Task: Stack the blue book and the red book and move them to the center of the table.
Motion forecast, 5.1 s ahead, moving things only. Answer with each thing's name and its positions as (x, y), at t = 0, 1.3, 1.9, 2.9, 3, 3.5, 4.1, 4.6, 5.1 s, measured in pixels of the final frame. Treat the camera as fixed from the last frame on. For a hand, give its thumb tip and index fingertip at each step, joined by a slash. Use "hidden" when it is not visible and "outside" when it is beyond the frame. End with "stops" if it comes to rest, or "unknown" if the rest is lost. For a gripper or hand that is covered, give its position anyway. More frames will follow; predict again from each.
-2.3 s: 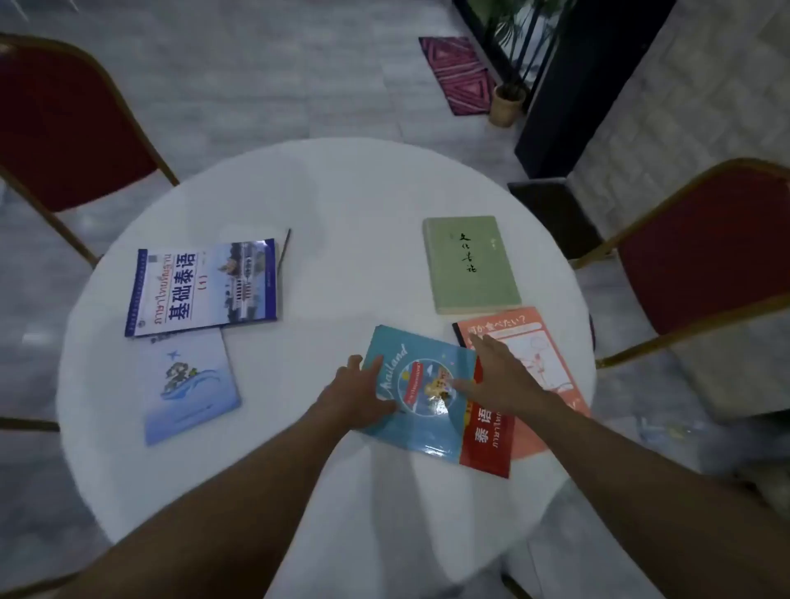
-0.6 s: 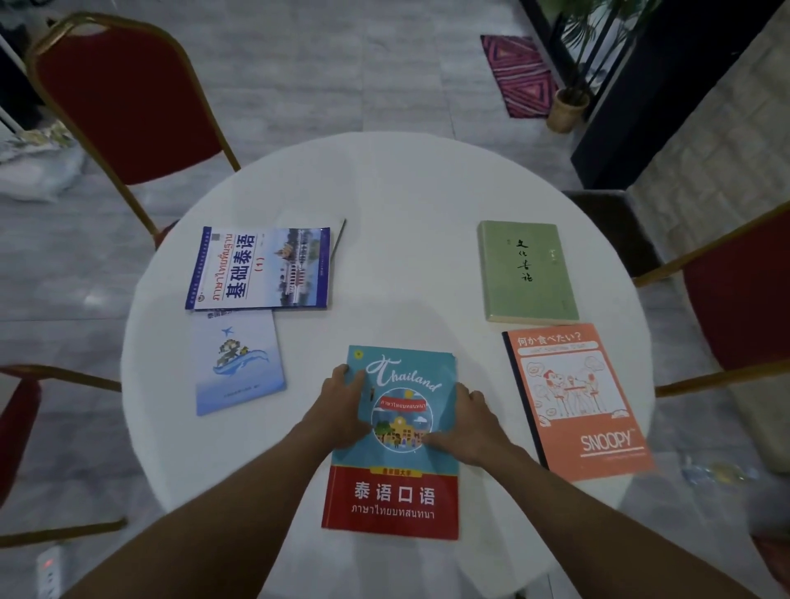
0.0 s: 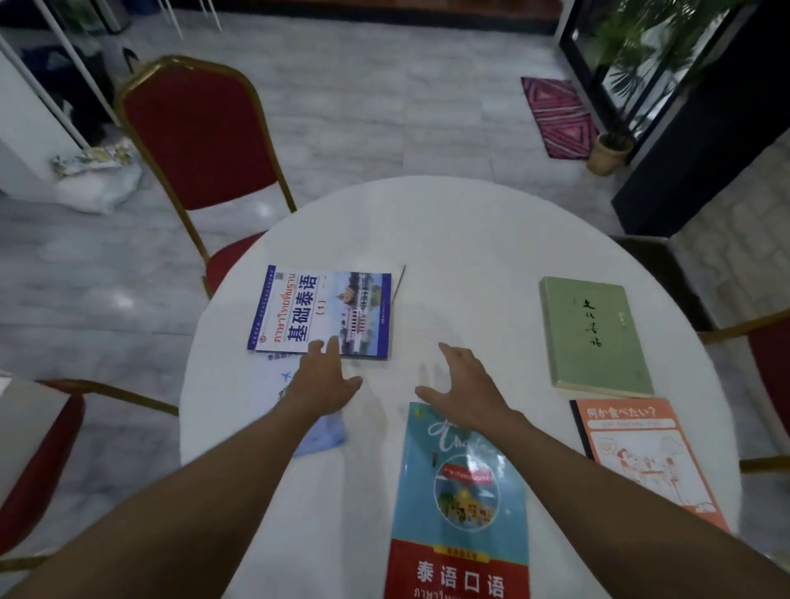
blue and white Thai textbook: (323, 312) (337, 351) (378, 382) (468, 530) (467, 530) (461, 516) stops
left hand: (364, 376)/(333, 336) (325, 370)/(291, 335) (353, 381)/(325, 350) (431, 497)/(414, 458) (428, 496)/(414, 464) (424, 480)/(409, 438) (423, 480)/(405, 438) (425, 478)/(404, 425) (425, 482)/(408, 433)
right hand: (416, 387)/(442, 342) (350, 355)/(378, 329) (393, 384)/(409, 345) (504, 530)/(513, 489) (500, 527)/(511, 488) (488, 497)/(511, 472) (485, 491)/(512, 467) (485, 493)/(510, 479) (490, 495)/(512, 476)

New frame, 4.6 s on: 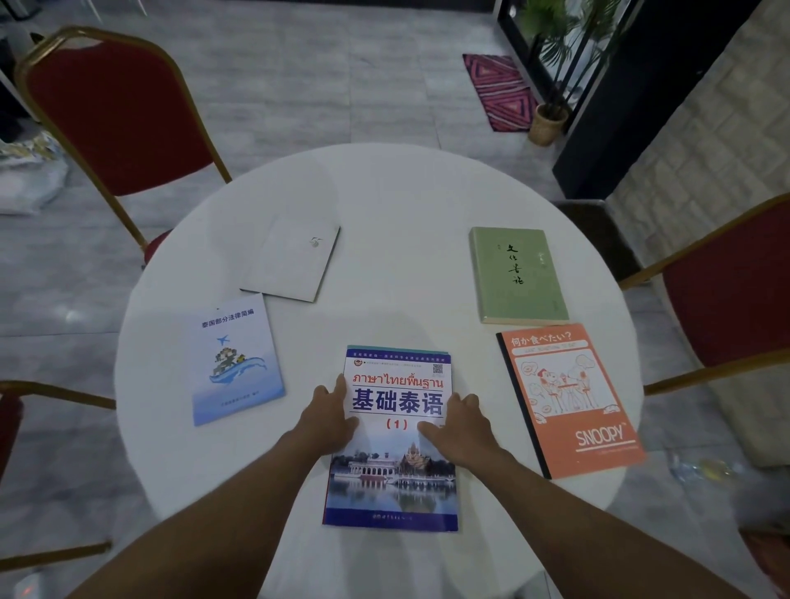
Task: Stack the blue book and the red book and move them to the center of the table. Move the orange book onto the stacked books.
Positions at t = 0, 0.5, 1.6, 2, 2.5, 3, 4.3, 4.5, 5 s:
blue and white Thai textbook: (394, 437) (400, 438) (398, 432) (364, 482) stops
orange Snoopy notebook: (569, 398) (569, 398) (569, 398) (569, 398) (569, 398) (546, 402) (458, 424) (419, 430) (400, 440)
left hand: (361, 411)/(340, 369) (361, 415)/(345, 376) (359, 398)/(342, 364) (358, 347)/(341, 308) (430, 331)/(423, 294) (528, 382)/(511, 340) (436, 391)/(439, 350) (393, 393)/(401, 364) (365, 413)/(363, 378)
right hand: (418, 419)/(442, 405) (422, 420)/(443, 402) (415, 404)/(442, 380) (405, 366)/(446, 335) (463, 347)/(506, 330) (561, 382)/(595, 360) (472, 425)/(517, 387) (423, 432)/(471, 391) (403, 443)/(453, 397)

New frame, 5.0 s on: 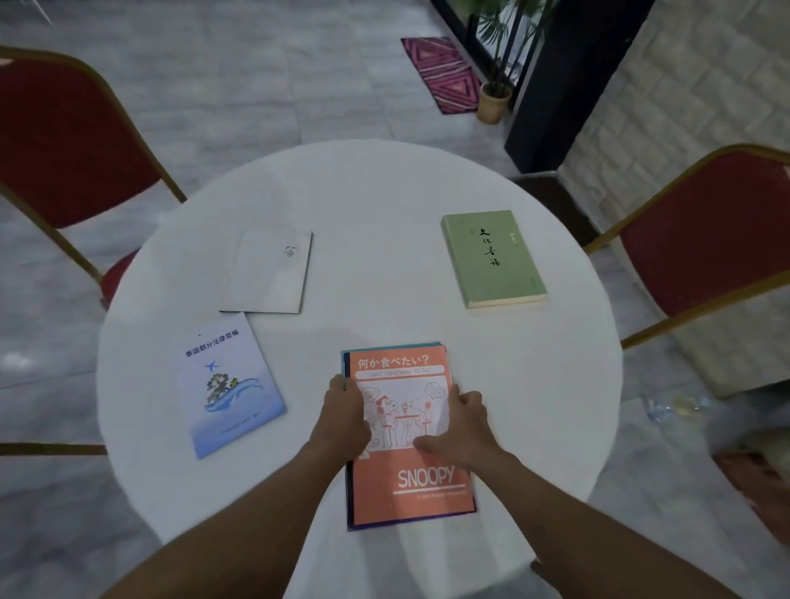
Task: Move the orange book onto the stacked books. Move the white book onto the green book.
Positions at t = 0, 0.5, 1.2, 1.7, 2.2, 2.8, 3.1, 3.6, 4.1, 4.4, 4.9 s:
white book: (268, 272) (268, 272) (268, 272) (268, 272) (268, 272) (268, 272) (275, 270) (303, 255) (437, 246) (486, 250) (497, 261)
green book: (492, 257) (492, 257) (492, 257) (492, 257) (492, 257) (492, 257) (492, 257) (492, 257) (492, 257) (492, 257) (456, 239)
left hand: (371, 415)/(363, 381) (370, 417)/(357, 387) (369, 419)/(349, 380) (374, 392)/(354, 352) (349, 338)/(314, 308) (258, 299)/(233, 285) (248, 297)/(224, 289) (283, 280)/(287, 277) (412, 268)/(402, 254) (470, 275)/(451, 263) (484, 284)/(460, 268)
right hand: (412, 438)/(452, 385) (412, 438)/(450, 389) (410, 438)/(446, 386) (421, 403)/(444, 369) (401, 345)/(430, 302) (294, 302)/(324, 272) (281, 309)/(304, 292) (327, 279)/(343, 286) (454, 275)/(465, 263) (510, 274)/(519, 260) (517, 283)/(535, 269)

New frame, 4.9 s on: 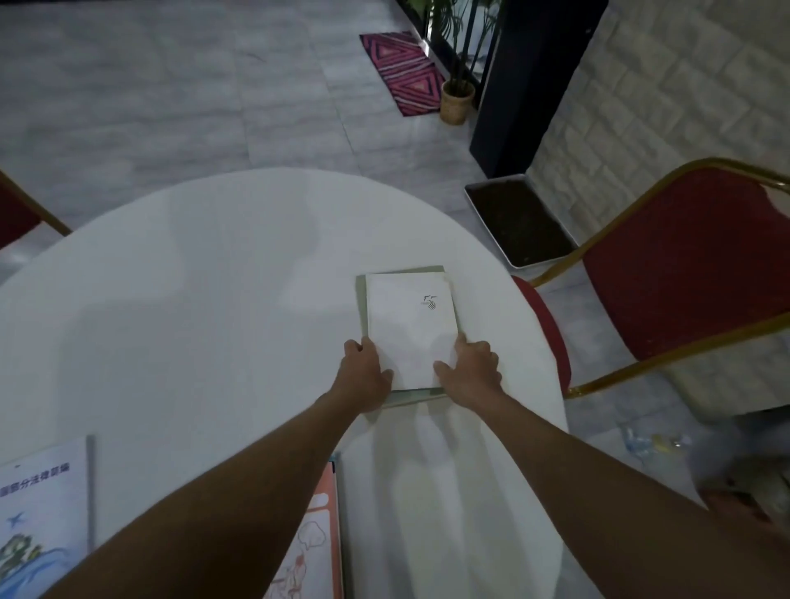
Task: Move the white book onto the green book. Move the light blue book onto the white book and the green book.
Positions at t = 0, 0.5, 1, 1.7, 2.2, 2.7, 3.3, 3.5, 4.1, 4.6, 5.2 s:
white book: (412, 330) (426, 403) (428, 409) (438, 405) (438, 405) (438, 405) (438, 405) (438, 405) (438, 405) hidden hidden
green book: (362, 303) (423, 333) (476, 374) (370, 416) stops
light blue booklet: (37, 525) (37, 525) (37, 525) (37, 525) (37, 525) (23, 553) (32, 521) (70, 494) (363, 417) (429, 418) (427, 422)
left hand: (390, 367)/(366, 342) (401, 450)/(373, 396) (402, 463)/(375, 405) (327, 433)/(311, 380) (96, 481)/(78, 434) (25, 543)/outside outside (27, 465)/(6, 441) (342, 419)/(313, 355) (406, 424)/(383, 372) (383, 429)/(365, 381)
right hand: (437, 359)/(463, 335) (448, 445)/(481, 412) (455, 451)/(488, 413) (380, 414)/(417, 372) (159, 456)/(213, 391) (62, 566)/(100, 502) (91, 528)/(129, 489) (118, 500)/(146, 476) (396, 433)/(400, 392) (458, 437)/(465, 418) (441, 427)/(470, 388)

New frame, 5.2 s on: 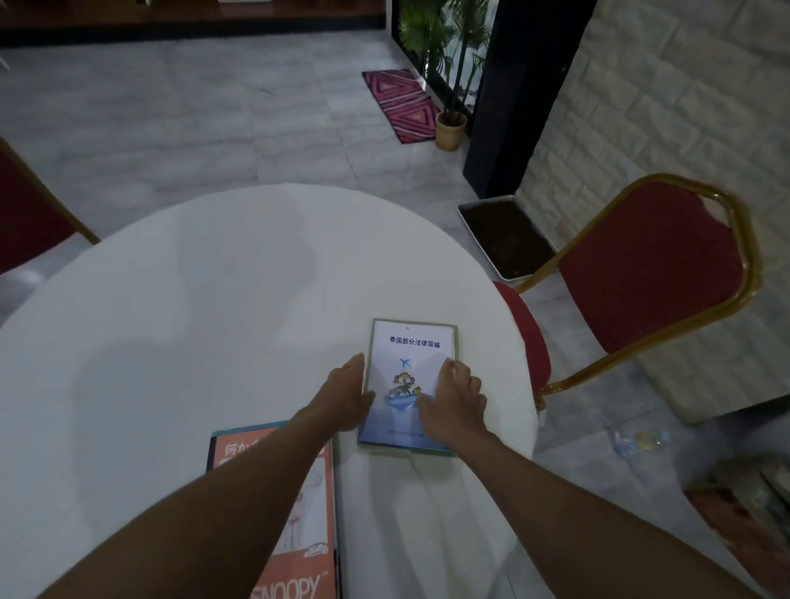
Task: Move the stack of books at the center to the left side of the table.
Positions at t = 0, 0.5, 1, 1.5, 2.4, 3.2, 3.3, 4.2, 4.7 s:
teal and red Thailand book: (249, 429) (249, 429) (250, 441) (214, 409) (217, 400) (231, 390) (233, 391) (253, 359) (257, 412)
blue and white Thai textbook: hidden outside outside (209, 419) (189, 432) (195, 429) (196, 431) (219, 384) (176, 458)
orange Snoopy notebook: (294, 525) (294, 525) (279, 529) (242, 502) (229, 474) (229, 472) (229, 473) (240, 483) (246, 519)
left hand: (372, 390)/(358, 353) (250, 473)/(214, 443) (244, 504)/(218, 491) (195, 479)/(185, 444) (162, 472)/(139, 439) (159, 476)/(142, 442) (157, 476)/(140, 447) (169, 480)/(181, 459) (181, 513)/(183, 502)
right hand: (421, 389)/(447, 360) (312, 468)/(332, 443) (290, 515)/(326, 481) (265, 489)/(313, 434) (279, 479)/(277, 443) (282, 476)/(284, 437) (281, 477)/(286, 440) (282, 475)/(305, 447) (285, 499)/(304, 484)

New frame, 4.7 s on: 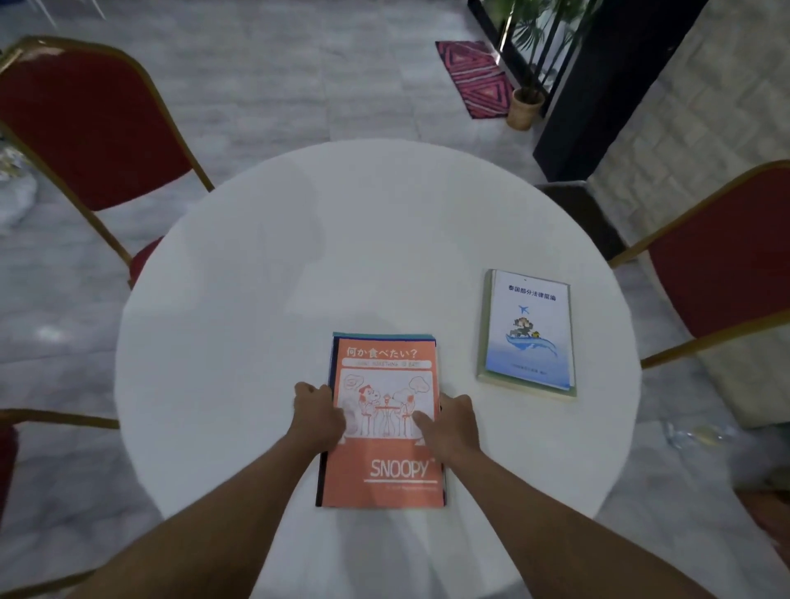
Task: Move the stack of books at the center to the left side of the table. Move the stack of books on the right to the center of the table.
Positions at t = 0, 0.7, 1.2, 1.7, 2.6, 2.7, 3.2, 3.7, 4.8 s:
blue and white Thai textbook: (334, 358) (444, 479) stops
green book: (484, 331) (484, 331) (528, 277) (533, 283) (558, 299) (556, 300) (556, 302) (557, 301) (532, 320)
light blue booklet: (528, 330) (528, 330) (528, 329) (529, 342) (551, 346) (551, 347) (550, 349) (549, 347) (528, 385)
left hand: (334, 405)/(330, 398) (438, 339)/(423, 323) (506, 322)/(486, 323) (512, 342)/(494, 333) (514, 339)/(515, 304) (515, 341)/(515, 306) (512, 344)/(516, 306) (509, 345)/(515, 302) (491, 370)/(475, 368)
right hand: (419, 409)/(429, 401) (507, 345)/(518, 339) (542, 337)/(565, 339) (542, 352)/(559, 348) (564, 361)/(597, 327) (565, 362)/(595, 328) (562, 367)/(592, 333) (562, 366)/(588, 333) (547, 384)/(557, 392)

